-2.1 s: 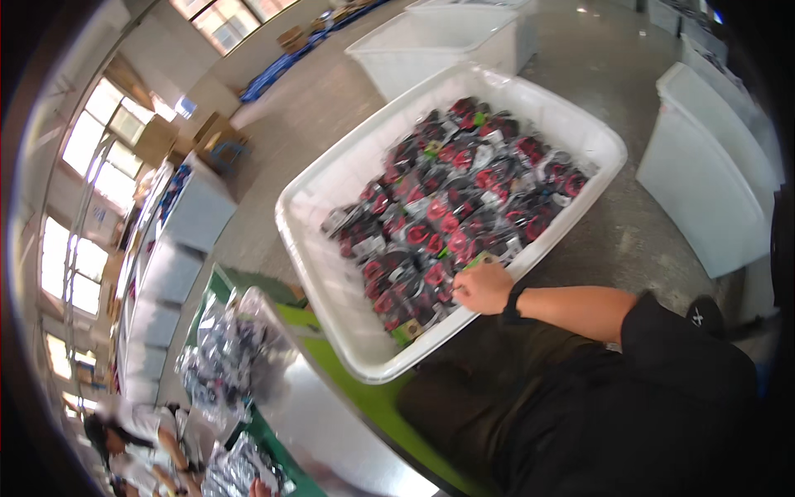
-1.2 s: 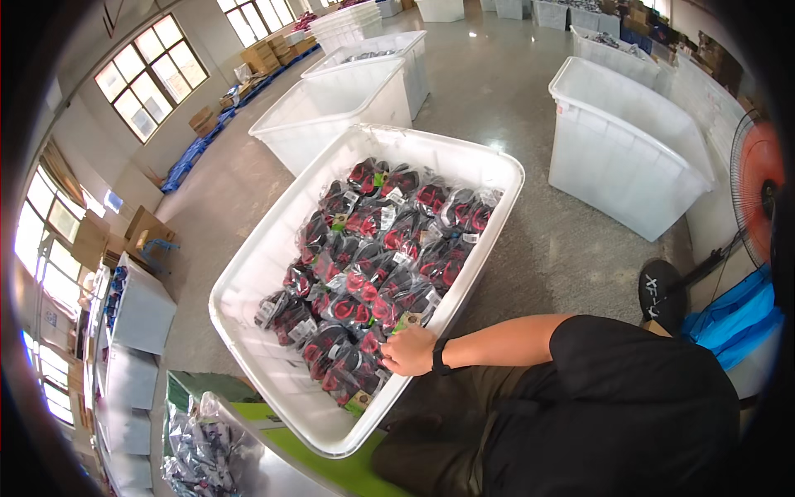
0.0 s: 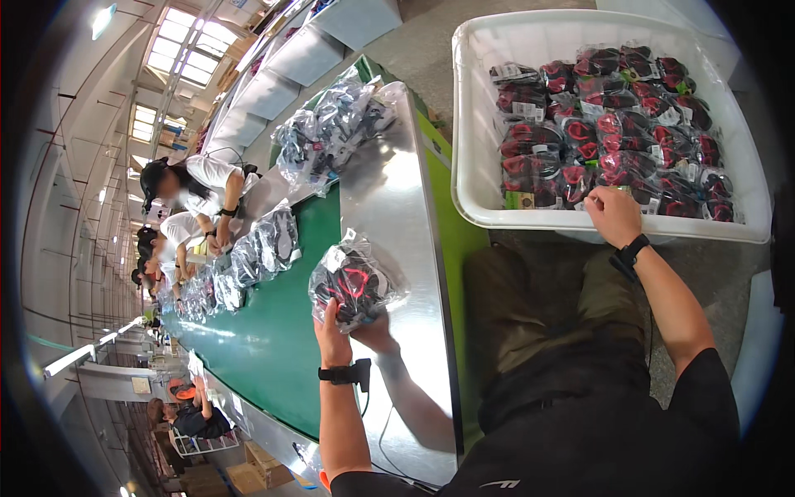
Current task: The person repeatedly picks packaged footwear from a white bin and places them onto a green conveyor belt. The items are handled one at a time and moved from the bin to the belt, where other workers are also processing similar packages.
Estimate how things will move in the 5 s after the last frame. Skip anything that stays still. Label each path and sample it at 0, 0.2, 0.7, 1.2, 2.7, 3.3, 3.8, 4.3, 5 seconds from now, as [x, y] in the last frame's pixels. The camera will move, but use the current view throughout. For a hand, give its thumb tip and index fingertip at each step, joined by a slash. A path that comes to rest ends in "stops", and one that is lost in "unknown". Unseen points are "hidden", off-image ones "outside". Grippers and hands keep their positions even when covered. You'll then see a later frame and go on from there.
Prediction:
bagged black and red shoes: [355, 283] [364, 287] [461, 314] [542, 286] [560, 66] stops
bagged black and red shoes: [276, 239] [276, 239] [276, 239] [276, 239] [276, 239] hidden hidden [351, 282] [445, 290]
left hand: [330, 306]/[328, 291] [339, 307]/[339, 291] [441, 337]/[429, 294] [447, 334]/[452, 311] [315, 268]/[319, 263] [346, 185]/[337, 176] [361, 211]/[353, 201] [322, 300]/[330, 288] [398, 307]/[413, 286]
right hand: [590, 201]/[594, 203] [567, 215]/[567, 214] [491, 289]/[476, 263] [540, 246]/[529, 226] [567, 201]/[566, 202] [553, 210]/[560, 210] [544, 209]/[554, 209] [552, 217]/[553, 212] [495, 265]/[494, 255]

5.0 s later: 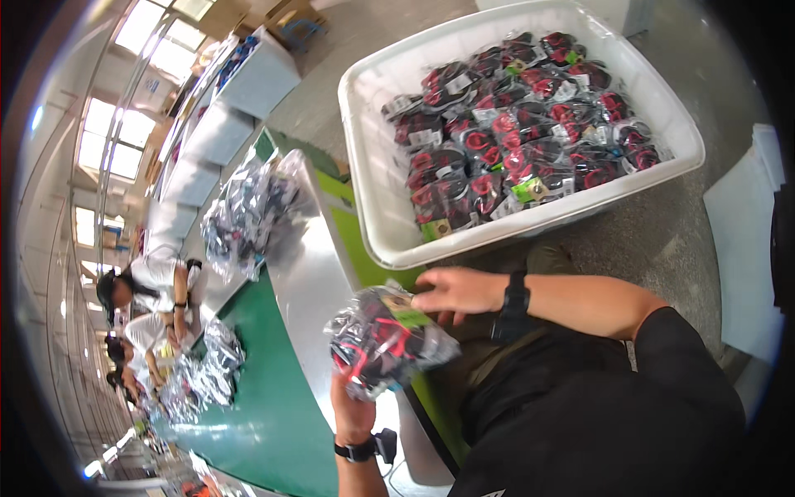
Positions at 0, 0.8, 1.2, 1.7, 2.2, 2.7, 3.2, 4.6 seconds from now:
bagged black and red shoes: [385, 338] [466, 103] [458, 113] stops
bagged black and red shoes: [222, 347] [222, 347] [222, 347] [222, 347] [235, 342] [241, 334] [293, 344] [448, 204]
left hand: [345, 368]/[354, 344] [365, 387]/[364, 367] [346, 387]/[348, 372] [278, 353]/[279, 348] [230, 356]/[227, 364] [251, 352]/[252, 356] [276, 383]/[273, 376] [363, 368]/[363, 343]
right hand: [420, 304]/[421, 292] [463, 121]/[480, 123] [471, 223]/[470, 215] [469, 226]/[477, 223] [477, 231]/[481, 225] [474, 232]/[479, 225] [465, 231]/[477, 227] [464, 164]/[456, 168]

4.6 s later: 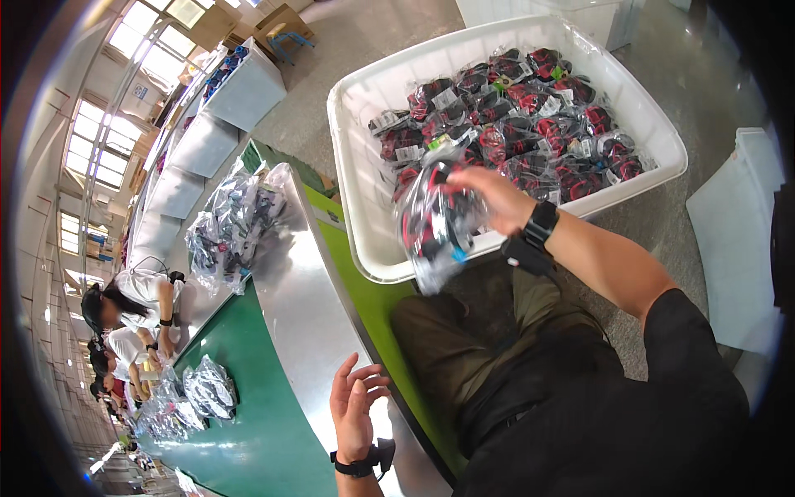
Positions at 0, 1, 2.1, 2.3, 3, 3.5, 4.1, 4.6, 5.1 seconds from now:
bagged black and red shoes: [437, 217] [458, 158] stops
bagged black and red shoes: [211, 388] [211, 388] [245, 373] [242, 373] [392, 372] [438, 207] [476, 187] stops
left hand: [358, 381]/[356, 356] [276, 379]/[277, 373] [249, 378]/[259, 372] [241, 373]/[244, 367] [336, 405]/[352, 374] [347, 391]/[353, 368] [332, 403]/[340, 393] [342, 400]/[349, 389] [302, 389]/[310, 379]
right hand: [455, 178]/[446, 182] [480, 216]/[479, 203] [485, 214]/[482, 198] [481, 217]/[481, 201] [405, 355]/[396, 325] [465, 190]/[467, 174] [456, 224]/[466, 218] [487, 220]/[485, 223] [492, 213]/[494, 214]

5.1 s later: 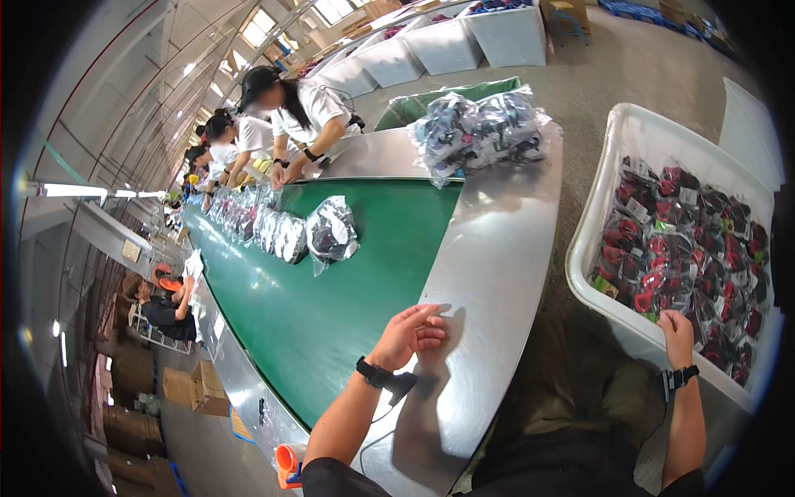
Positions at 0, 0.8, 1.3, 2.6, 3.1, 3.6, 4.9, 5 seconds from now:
bagged black and red shoes: [332, 230] [332, 230] [347, 231] [562, 351] [640, 276] [620, 270] stops
left hand: [426, 309]/[437, 307] [323, 254]/[312, 258] [336, 249]/[337, 257] [529, 363]/[527, 302] [502, 343]/[507, 327] [477, 333]/[487, 320] [487, 329]/[495, 316] [487, 329]/[495, 316]
right hand: [665, 316]/[663, 318] [673, 324]/[673, 326] [672, 324]/[672, 328] [604, 354]/[604, 318] [678, 261]/[673, 254] [651, 297]/[652, 297] [645, 307]/[646, 302] [653, 322]/[651, 317]

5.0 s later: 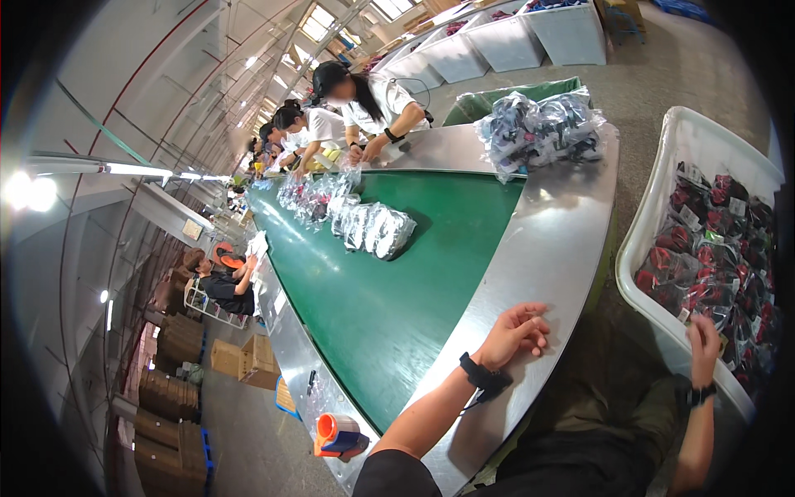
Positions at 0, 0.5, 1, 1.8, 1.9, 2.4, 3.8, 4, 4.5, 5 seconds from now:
bagged black and red shoes: [393, 234] [393, 234] [393, 234] [393, 234] [393, 234] [393, 234] [393, 234] [393, 234] [413, 241] [433, 253]
left hand: [537, 319]/[547, 308] [539, 323]/[549, 311] [535, 317]/[544, 308] [535, 314]/[546, 306] [535, 314]/[546, 306] [537, 312]/[549, 304] [548, 315]/[555, 308] [538, 310]/[546, 305] [422, 251]/[407, 235] [410, 277]/[410, 279]
right hand: [692, 332]/[691, 327] [688, 394]/[683, 400] [681, 376]/[677, 377] [679, 372]/[678, 370] [681, 371]/[680, 371] [683, 370]/[681, 372] [693, 375]/[688, 387] [693, 400]/[691, 407] [685, 435]/[689, 431] [672, 415]/[680, 408]

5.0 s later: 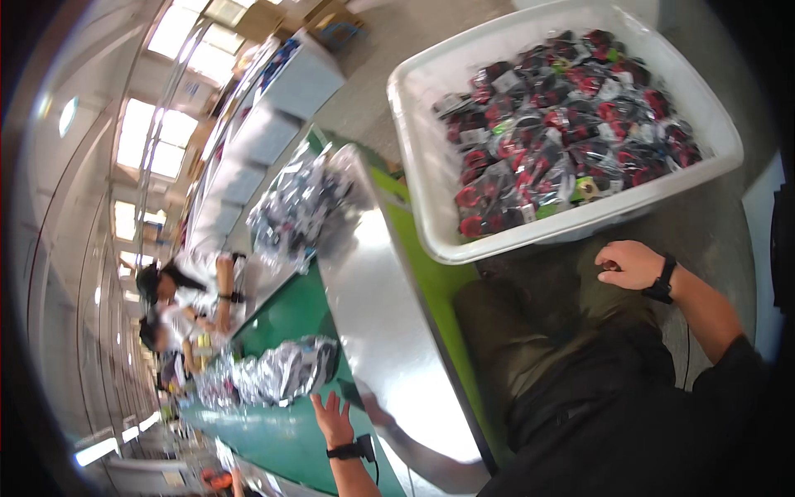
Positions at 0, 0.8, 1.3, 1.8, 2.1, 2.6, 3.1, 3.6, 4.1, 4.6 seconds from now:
bagged black and red shoes: [311, 364] [308, 352] [342, 380] [335, 367] [420, 349] [493, 315] [472, 127] [475, 162] stops
bagged black and red shoes: [275, 375] [275, 375] [275, 375] [275, 375] [275, 375] [275, 375] [275, 375] [275, 375] [299, 371] [319, 367]
left hand: [310, 396]/[317, 394] [314, 367]/[302, 365] [318, 419]/[343, 398] [320, 385]/[329, 369] [379, 378]/[387, 360] [454, 362]/[435, 331] [440, 384]/[431, 362] [376, 397]/[373, 384] [297, 386]/[290, 386] [348, 329]/[327, 317]
right hand: [605, 278]/[606, 265] [610, 280]/[607, 267] [592, 292]/[589, 278] [551, 298]/[543, 282] [496, 328]/[482, 303] [513, 293]/[492, 278] [486, 112]/[484, 124] [520, 211]/[513, 194] [546, 197]/[540, 192] [518, 209]/[523, 204]

